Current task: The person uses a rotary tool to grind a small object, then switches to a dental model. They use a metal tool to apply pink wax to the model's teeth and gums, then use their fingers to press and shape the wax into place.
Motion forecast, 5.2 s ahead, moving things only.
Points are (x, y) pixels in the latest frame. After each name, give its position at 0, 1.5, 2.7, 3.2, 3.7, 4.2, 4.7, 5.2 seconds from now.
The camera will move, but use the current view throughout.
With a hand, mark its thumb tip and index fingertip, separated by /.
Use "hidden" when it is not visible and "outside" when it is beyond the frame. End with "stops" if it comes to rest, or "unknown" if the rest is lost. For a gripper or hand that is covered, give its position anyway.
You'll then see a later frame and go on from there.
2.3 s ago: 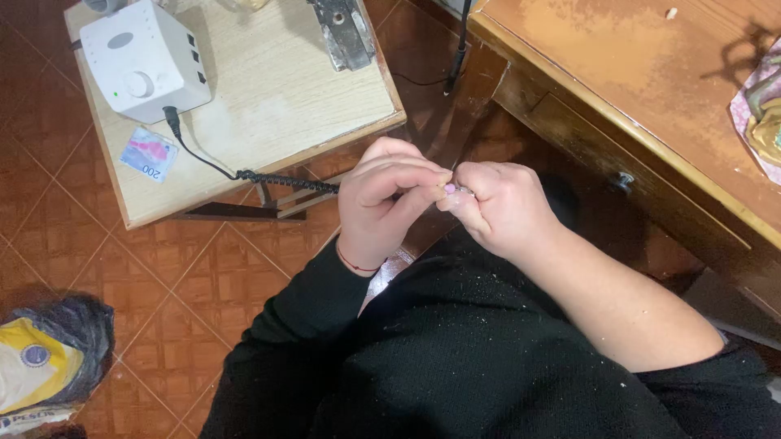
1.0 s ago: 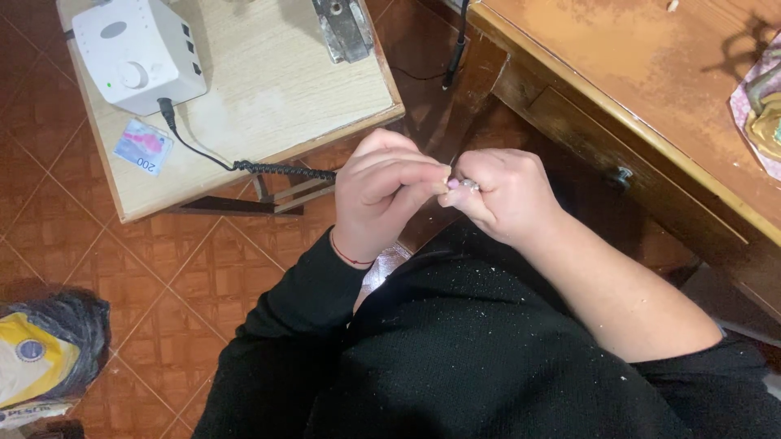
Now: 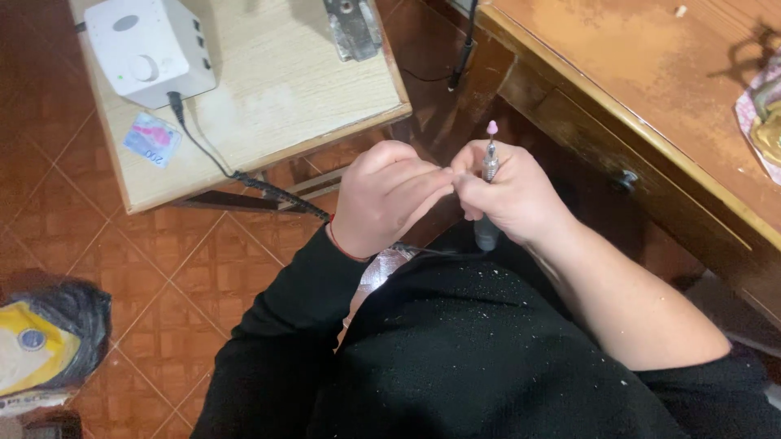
rotary tool handpiece with pink bit: (489, 183) (500, 184) (615, 191) (352, 101) (246, 67) (267, 88) stops
small artificial tooth: (681, 11) (681, 11) (681, 11) (681, 11) (681, 11) (681, 11) (689, 63) (698, 121)
left hand: (447, 189)/(449, 171) (311, 118)/(307, 115) (618, 93)/(626, 51) (363, 138)/(318, 86) (265, 102)/(229, 63) (640, 34)/(652, 15) (659, 40)/(665, 27) (669, 119)/(681, 108)
right hand: (456, 182)/(457, 185) (461, 161)/(478, 178) (594, 157)/(600, 140) (487, 181)/(486, 158) (478, 189)/(482, 169) (558, 193)/(567, 182) (627, 175)/(638, 165) (676, 145)/(656, 127)

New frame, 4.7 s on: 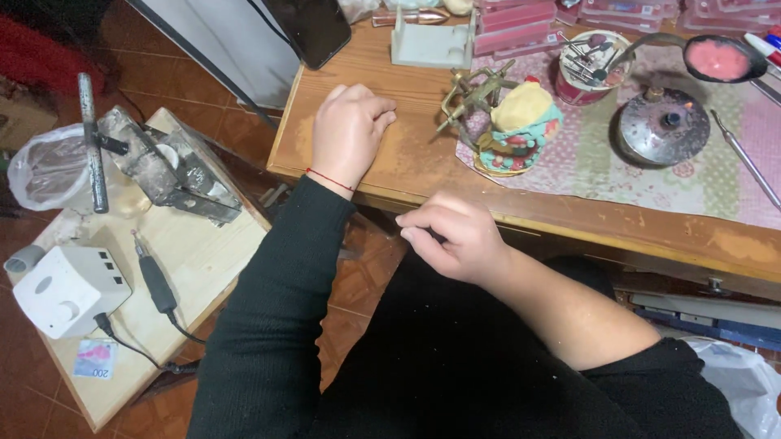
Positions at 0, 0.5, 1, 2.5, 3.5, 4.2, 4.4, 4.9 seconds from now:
small artificial tooth: (383, 156) (398, 191) (398, 214) (405, 224) (406, 221) (408, 214) stops
left hand: (394, 117)/(391, 108) (395, 190)/(395, 180) (398, 215)/(395, 202) (403, 223)/(397, 217) (399, 224)/(398, 216) (406, 220)/(403, 215) stops
right hand: (408, 231)/(406, 223) (423, 196)/(406, 188) (415, 207)/(406, 213) (420, 222)/(410, 222) (415, 220)/(410, 224) (425, 221)/(416, 218) stops

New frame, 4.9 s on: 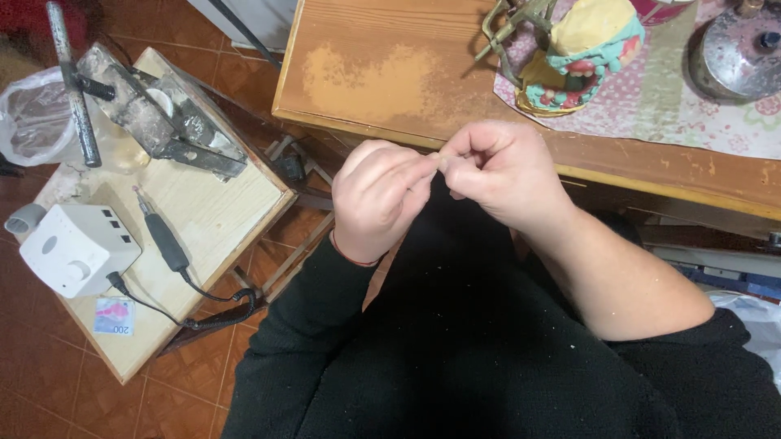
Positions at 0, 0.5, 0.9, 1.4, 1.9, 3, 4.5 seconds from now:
small artificial tooth: (437, 159) (416, 172) (391, 165) (403, 159) (401, 162) (442, 183) (446, 177)
left hand: (427, 167)/(429, 159) (422, 175)/(421, 166) (394, 166)/(395, 158) (402, 165)/(403, 157) (404, 165)/(400, 154) (435, 189)/(435, 178) (444, 179)/(442, 163)
right hand: (446, 166)/(441, 167) (462, 179)/(451, 181) outside/(775, 126) unknown

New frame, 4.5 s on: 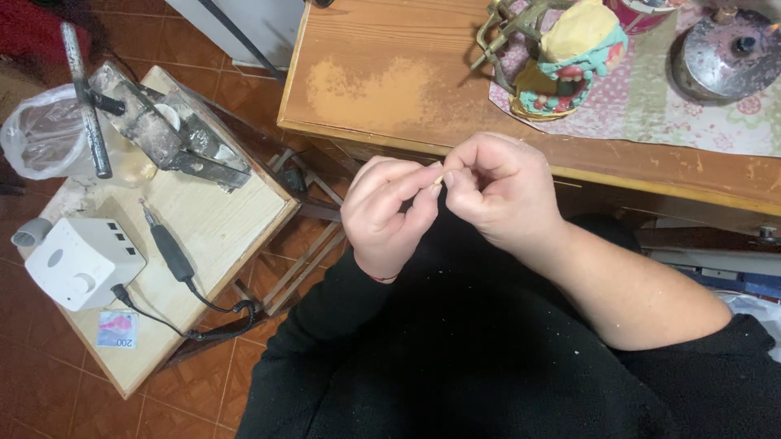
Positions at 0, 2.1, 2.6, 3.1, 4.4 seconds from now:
rotary tool handpiece with pink bit: (170, 249) (170, 249) (170, 249) (137, 254) (291, 213)
small artificial tooth: (439, 180) (332, 199) hidden hidden hidden
left hand: (438, 182)/(435, 166) (331, 200)/(330, 194) (308, 221)/(305, 221) (189, 242)/(192, 244) (168, 248)/(168, 248)

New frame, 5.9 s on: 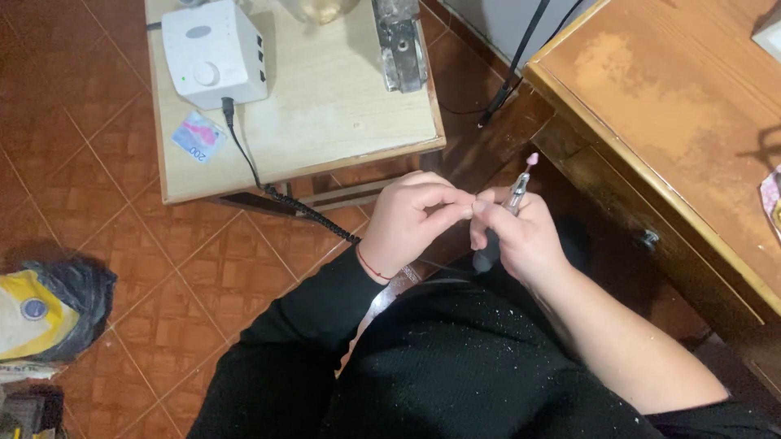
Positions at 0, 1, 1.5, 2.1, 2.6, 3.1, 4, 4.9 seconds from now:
right hand: (477, 203)/(472, 217) (469, 225)/(476, 219) (461, 226)/(482, 225) (460, 222)/(480, 220) stops

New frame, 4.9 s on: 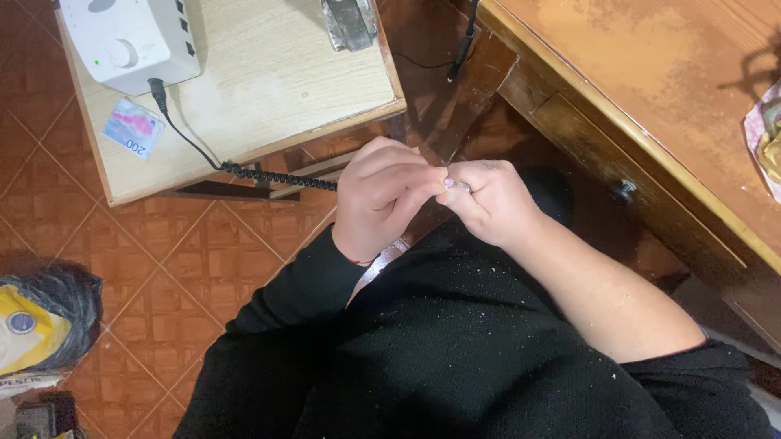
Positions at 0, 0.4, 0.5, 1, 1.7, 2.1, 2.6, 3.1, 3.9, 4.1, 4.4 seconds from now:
rotary tool handpiece with pink bit: (465, 187) (465, 185) (467, 183) (489, 187) (489, 193) (489, 189) (496, 176) (500, 186) (217, 96) (209, 82) (207, 71)
left hand: (439, 185)/(440, 172) (437, 181)/(436, 170) (435, 177)/(434, 167) (440, 184)/(439, 163) (446, 193)/(448, 176) (432, 194)/(423, 184) (218, 93)/(220, 90) (215, 83)/(221, 77) (257, 144)/(254, 145) (240, 119)/(237, 120) (231, 115)/(227, 110)
right hand: (433, 192)/(448, 194) (434, 189)/(454, 193) (442, 183)/(456, 189) (450, 179)/(450, 185) (460, 188)/(457, 190) (452, 175)/(470, 162) (458, 176)/(479, 152) (459, 161)/(468, 135) (424, 178)/(430, 152) (463, 207)/(440, 134) (549, 243)/(543, 206)

